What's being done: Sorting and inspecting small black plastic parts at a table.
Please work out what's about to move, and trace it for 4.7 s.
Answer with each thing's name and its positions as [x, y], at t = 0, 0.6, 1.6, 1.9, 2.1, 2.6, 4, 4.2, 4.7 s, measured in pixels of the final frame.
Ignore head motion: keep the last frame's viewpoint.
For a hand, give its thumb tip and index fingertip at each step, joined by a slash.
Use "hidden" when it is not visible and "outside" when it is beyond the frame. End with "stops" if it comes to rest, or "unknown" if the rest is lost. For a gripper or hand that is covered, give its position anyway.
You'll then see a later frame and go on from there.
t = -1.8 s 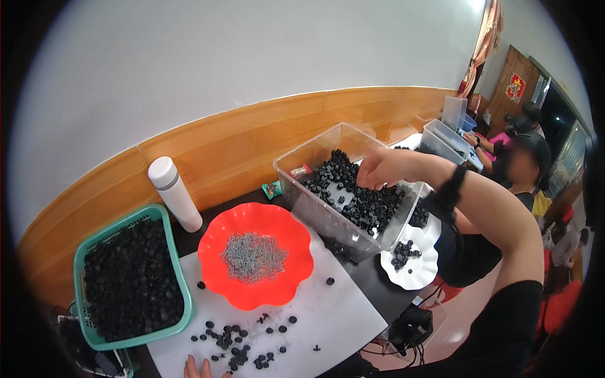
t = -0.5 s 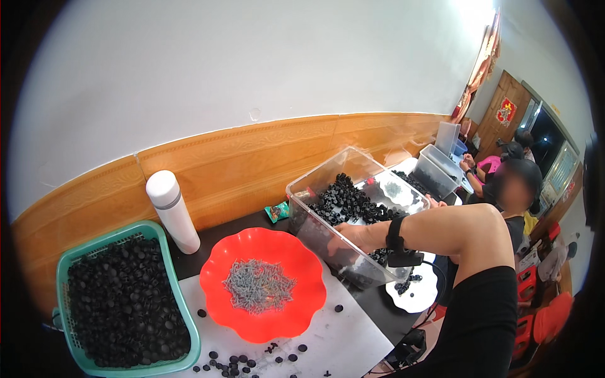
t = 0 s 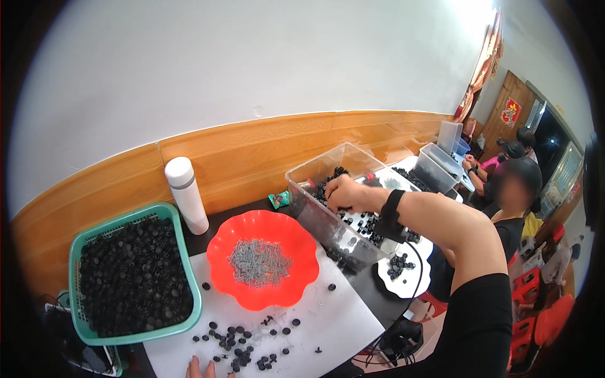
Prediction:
handful of small black plastic parts: [338, 207] [269, 332] hidden hidden hidden hidden hidden hidden hidden
handful of small black plastic parts: hidden hidden hidden hidden hidden hidden [317, 267] [292, 322] hidden
left hand: [228, 376]/[212, 362] outside/[224, 357] [270, 371]/[235, 348] [270, 376]/[235, 353] [267, 374]/[235, 354] [262, 371]/[235, 351] [264, 366]/[230, 348] [266, 365]/[227, 346] [270, 362]/[232, 343]
right hand: [329, 207]/[327, 204] [278, 340]/[272, 340] [342, 188]/[339, 184] [338, 204]/[348, 212] [317, 211]/[326, 219] [299, 215]/[301, 218] [286, 250]/[287, 255] [262, 317]/[267, 316] [247, 342]/[236, 328]

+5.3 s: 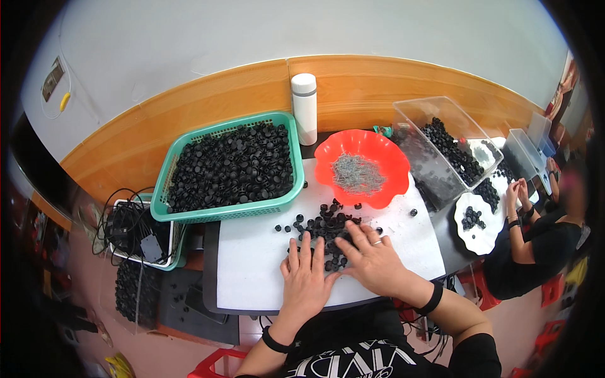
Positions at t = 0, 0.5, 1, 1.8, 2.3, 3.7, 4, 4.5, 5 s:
pile of small black plastic parts: [326, 232] [326, 230] [333, 233] [334, 231] [339, 234] [335, 234] stops
left hand: [335, 274]/[319, 242] [334, 273]/[315, 242] [330, 274]/[307, 245] [345, 274]/[331, 239] [356, 269]/[350, 233] [372, 293]/[362, 263] [376, 292]/[365, 263] [377, 290]/[367, 261] [378, 287]/[367, 260]
right hand: [345, 269]/[343, 239] [341, 265]/[335, 232] [361, 281]/[354, 248] [356, 267]/[356, 241] [385, 262]/[388, 251] [390, 262]/[387, 244] [391, 259]/[390, 247] [401, 262]/[401, 255] [398, 263]/[395, 253]

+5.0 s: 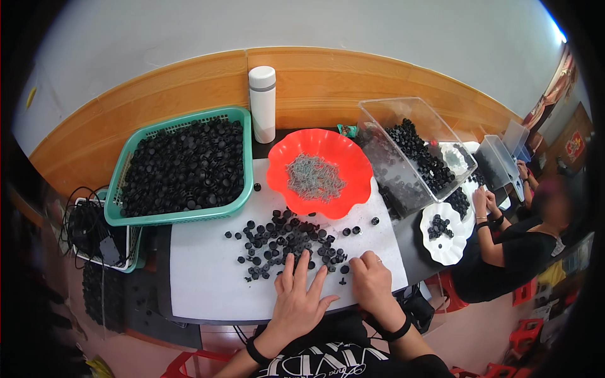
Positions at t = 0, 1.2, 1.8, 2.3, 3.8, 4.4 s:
left hand: [336, 298]/[324, 271] [328, 295]/[320, 272] [323, 291]/[316, 270] [301, 285]/[301, 271] [296, 288]/[308, 277] [316, 281]/[310, 257]
right hand: [358, 272]/[355, 263] [367, 278]/[365, 270] [365, 262]/[366, 260] [356, 263]/[358, 262] [362, 264]/[363, 265] [362, 264]/[363, 264]

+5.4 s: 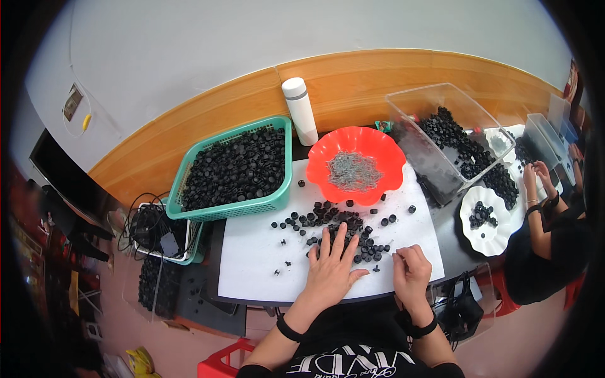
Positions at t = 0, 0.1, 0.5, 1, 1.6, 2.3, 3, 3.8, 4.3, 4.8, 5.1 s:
left hand: [363, 271]/[353, 237] [356, 270]/[346, 237] [291, 275]/[258, 251] [347, 265]/[319, 230] [346, 275]/[330, 239] [344, 278]/[336, 247] [318, 276]/[309, 253] [313, 276]/[306, 260] [311, 274]/[304, 260] [331, 277]/[328, 261] [339, 258]/[346, 238]
right hand: [397, 256]/[398, 255] [397, 255]/[398, 255] [397, 256]/[398, 255] [396, 257]/[398, 256] [397, 257]/[398, 256] [357, 277]/[356, 267] [370, 265]/[367, 255] [359, 273]/[356, 270] [360, 267]/[358, 264] [368, 271]/[366, 267] [366, 273]/[365, 269]

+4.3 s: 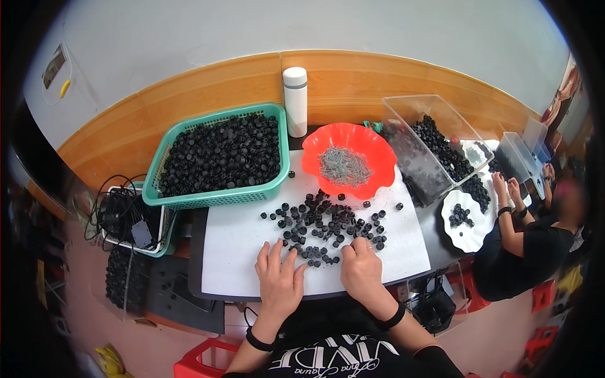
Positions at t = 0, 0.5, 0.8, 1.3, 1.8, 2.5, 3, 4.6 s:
small black plastic cap: hidden hidden hidden hidden hidden [336, 280] [337, 290] [370, 260]
left hand: [300, 268]/[293, 253] [322, 270]/[320, 255] [329, 252]/[335, 232] [328, 265]/[328, 249] [340, 268]/[337, 259] [328, 283]/[333, 270] [332, 290]/[340, 278] [344, 280]/[347, 262]
right hand: [348, 260]/[347, 257] [357, 265]/[355, 260] [355, 266]/[354, 262] [354, 265]/[352, 259] [367, 262]/[364, 261] [342, 282]/[348, 278] [334, 295]/[340, 287] [373, 264]/[371, 252]

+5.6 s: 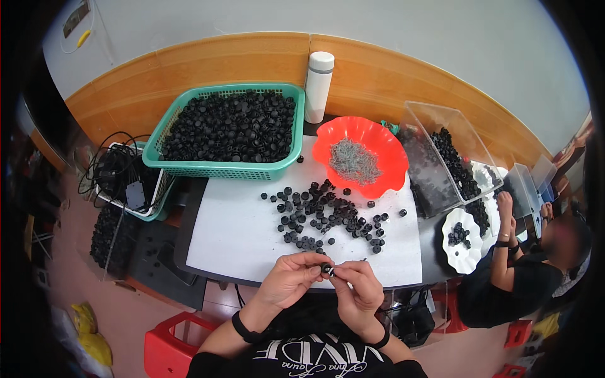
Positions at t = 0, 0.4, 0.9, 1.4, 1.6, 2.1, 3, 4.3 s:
small black plastic cap: [327, 269] [324, 270] [326, 273] [325, 275] [325, 276] [324, 278] [320, 277] [315, 272]
left hand: [315, 270]/[324, 257] [316, 272]/[324, 260] [317, 275]/[326, 263] [316, 276]/[325, 265] [316, 276]/[325, 266] [316, 277]/[326, 270] [309, 274]/[322, 271] [307, 271]/[318, 265]
right hand: [333, 277]/[337, 269] [328, 276]/[331, 271] [329, 280]/[335, 274] [326, 281]/[333, 274] [326, 282]/[333, 275] [325, 283]/[331, 279] [317, 283]/[324, 274] [314, 278]/[319, 267]

